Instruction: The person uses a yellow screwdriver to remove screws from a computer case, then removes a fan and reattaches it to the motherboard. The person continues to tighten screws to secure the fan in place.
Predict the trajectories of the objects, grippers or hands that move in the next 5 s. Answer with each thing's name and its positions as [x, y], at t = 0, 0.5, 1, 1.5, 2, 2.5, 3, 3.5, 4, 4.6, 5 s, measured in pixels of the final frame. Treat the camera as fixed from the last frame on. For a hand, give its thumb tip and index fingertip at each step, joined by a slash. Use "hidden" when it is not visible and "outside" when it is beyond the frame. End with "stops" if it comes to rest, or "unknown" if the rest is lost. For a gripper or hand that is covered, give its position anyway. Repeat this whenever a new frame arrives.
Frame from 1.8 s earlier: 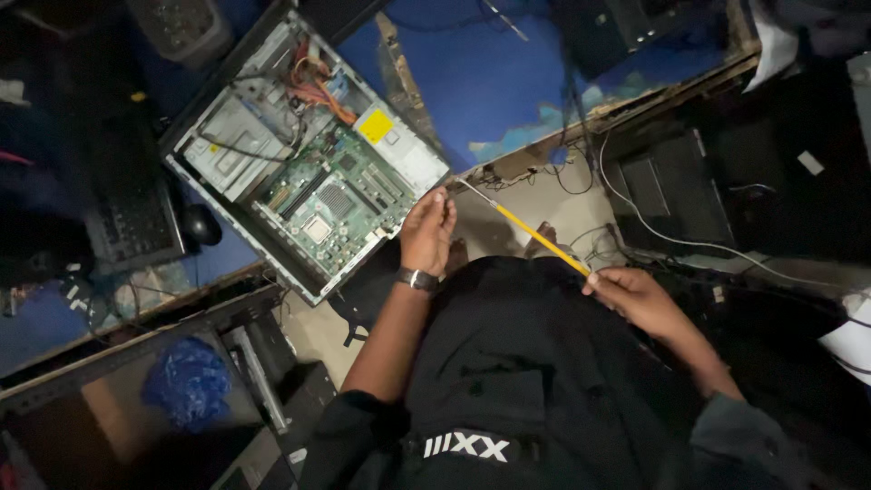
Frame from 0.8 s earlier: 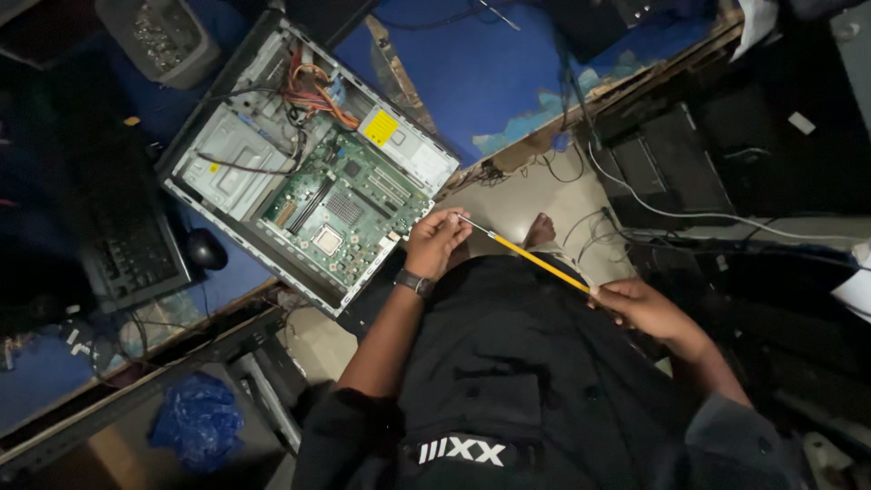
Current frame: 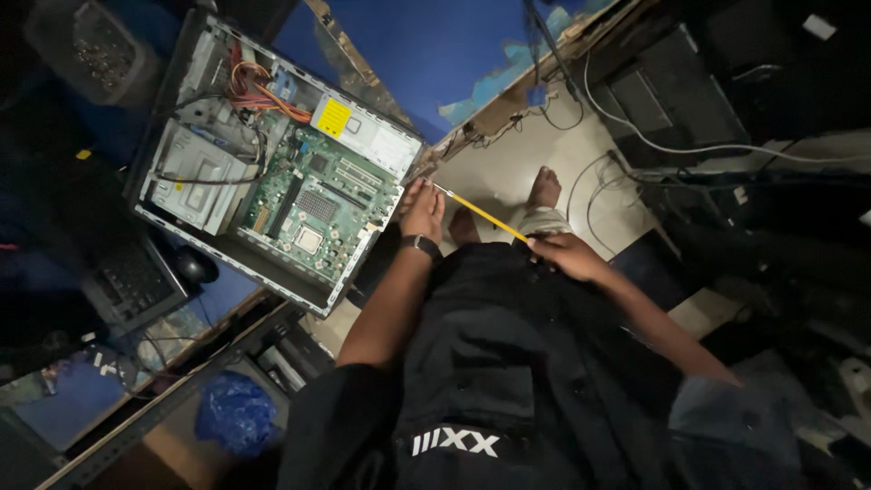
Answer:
right hand: [530, 242]/[533, 259] [522, 246]/[524, 261] [523, 243]/[525, 263] [529, 250]/[535, 256] [532, 234]/[533, 246] [531, 223]/[526, 245] [534, 225]/[546, 258] [531, 247]/[541, 257] [532, 250]/[543, 246] [536, 237]/[539, 245] [527, 250]/[538, 244]

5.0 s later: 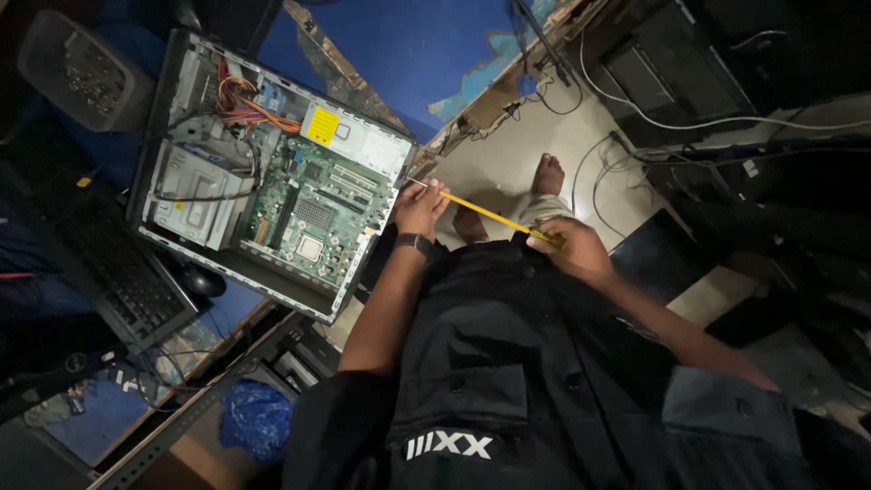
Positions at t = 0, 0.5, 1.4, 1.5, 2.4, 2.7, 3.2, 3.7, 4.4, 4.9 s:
long yellow screwdriver: [486, 214] [482, 218] [569, 201] [609, 189] [670, 175] [656, 162] [575, 161] [553, 175] [542, 198] [521, 197]
left hand: [435, 176]/[431, 174] [436, 179]/[432, 176] [516, 143]/[509, 149] [545, 104]/[536, 99] outside [561, 51]/[565, 45] [466, 121]/[455, 116] [449, 150]/[439, 146] [450, 160]/[444, 156] [441, 150]/[442, 145]
right hand: [530, 242]/[540, 234] [526, 241]/[526, 246] [607, 233]/[605, 255] [645, 232]/[639, 256] [716, 212]/[698, 236] [702, 200]/[693, 217] [641, 186]/[645, 203] [615, 196]/[628, 212] [591, 229]/[602, 235] [559, 227]/[573, 234]

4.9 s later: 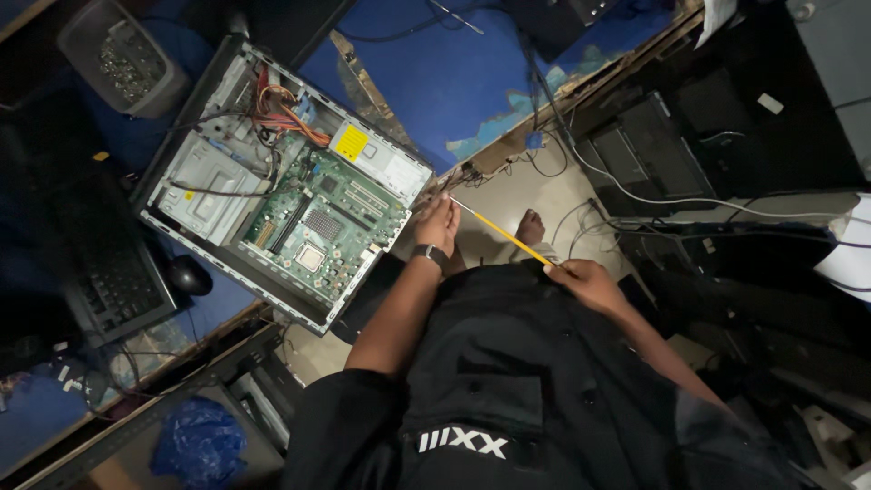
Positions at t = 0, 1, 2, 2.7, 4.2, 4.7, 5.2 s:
long yellow screwdriver: [513, 240] [496, 234] [495, 236] [496, 231] [496, 230] [517, 244] [522, 243]
left hand: [446, 185]/[446, 182] [434, 185]/[427, 179] [432, 186]/[422, 183] [450, 191]/[450, 187] [427, 181]/[430, 176] [440, 191]/[446, 183] [445, 194]/[452, 186]
right hand: [547, 271]/[558, 280] [528, 262]/[538, 277] [525, 272]/[535, 274] [535, 245]/[528, 261] [544, 251]/[537, 270] [570, 274]/[563, 289] [573, 271]/[564, 285]

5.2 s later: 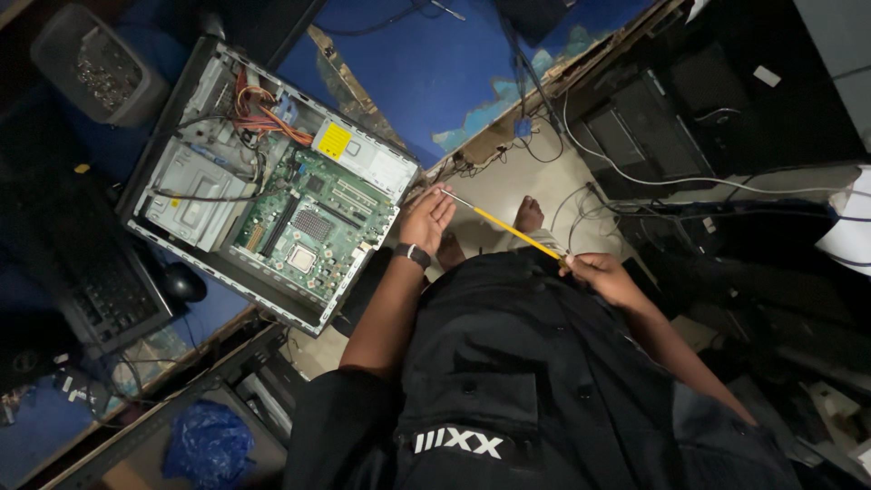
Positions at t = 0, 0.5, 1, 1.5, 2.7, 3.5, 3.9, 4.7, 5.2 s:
long yellow screwdriver: [517, 233] [516, 231] [513, 231] [495, 223] stops
left hand: [436, 187]/[443, 178] [437, 188]/[442, 179] [436, 187]/[442, 180] [428, 179]/[426, 169] [420, 177]/[418, 173] [429, 173]/[422, 172] [431, 177]/[426, 177] [437, 183]/[431, 179] [440, 178]/[437, 180]
right hand: [570, 258]/[561, 273] [568, 260]/[562, 272] [565, 259]/[562, 271] [540, 249]/[542, 265] [533, 258]/[541, 252] [536, 231]/[538, 246] [538, 235]/[541, 245] [533, 230]/[539, 249] [535, 238]/[538, 246]

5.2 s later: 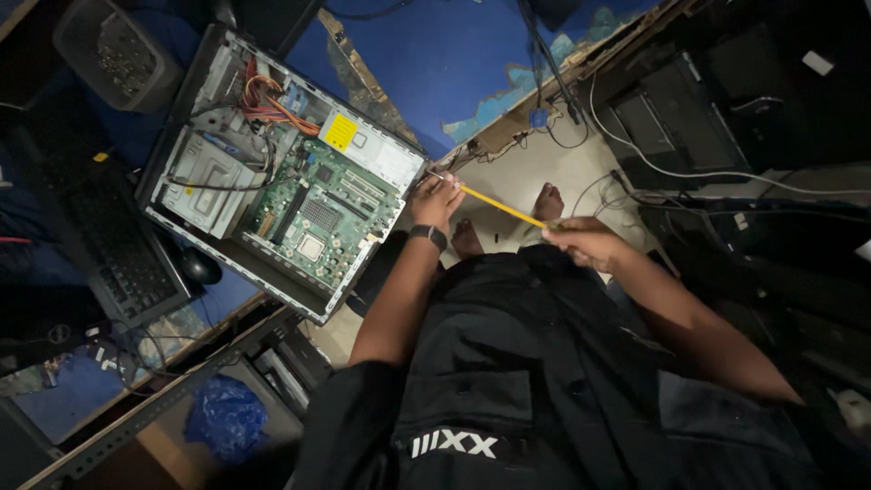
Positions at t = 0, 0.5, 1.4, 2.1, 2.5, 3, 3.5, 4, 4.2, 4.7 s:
long yellow screwdriver: [505, 208] [507, 211] [506, 216] [508, 207] [502, 210] [499, 202] [527, 196] [546, 179] [557, 177] [527, 75]
open computer case with green motherboard: [280, 176] [280, 176] [280, 176] [280, 176] [281, 175] [285, 171] [300, 176] [326, 158] [338, 145] [351, 125]
left hand: [452, 167]/[450, 168] [454, 168]/[450, 167] [460, 178]/[455, 170] [468, 183]/[458, 182] [372, 255]/[361, 244] [364, 272]/[353, 259] [397, 240]/[387, 243] [444, 200]/[432, 203] [469, 163]/[456, 173] [474, 92]/[448, 95]
right hand: [549, 231]/[551, 239] [551, 233]/[550, 236] [546, 234]/[543, 257] [549, 225]/[554, 242] [542, 235]/[546, 246] [544, 221]/[542, 244] [570, 234]/[567, 250] [583, 221]/[579, 238] [592, 222]/[586, 238] [573, 134]/[566, 148]

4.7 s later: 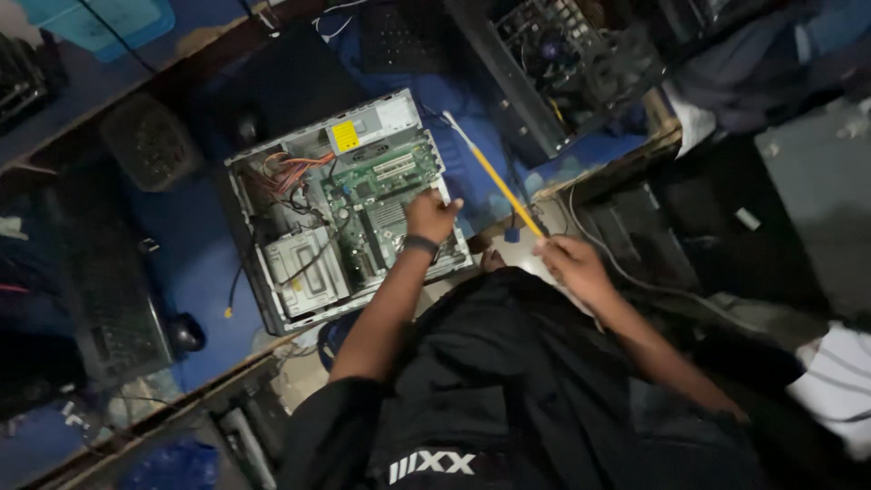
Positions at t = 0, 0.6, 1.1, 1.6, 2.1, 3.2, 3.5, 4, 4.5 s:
long yellow screwdriver: [506, 192] [343, 231] [316, 266] [339, 237] [410, 238] [394, 250] stops
black CPU cooling fan: [615, 61] [615, 61] [672, 53] [453, 205] [425, 243] [440, 239] [434, 240] stops
left hand: [461, 198]/[438, 196] [374, 236]/[386, 225] [339, 274]/[348, 263] [360, 256]/[352, 237] [413, 264]/[410, 246] [399, 264]/[401, 251] [400, 260]/[402, 249] stops
right hand: [543, 247]/[537, 256] [568, 98]/[635, 26] [639, 84]/[714, 9] [462, 241]/[439, 167] [445, 262]/[409, 216] [452, 265]/[431, 211] [448, 264]/[427, 212] stops

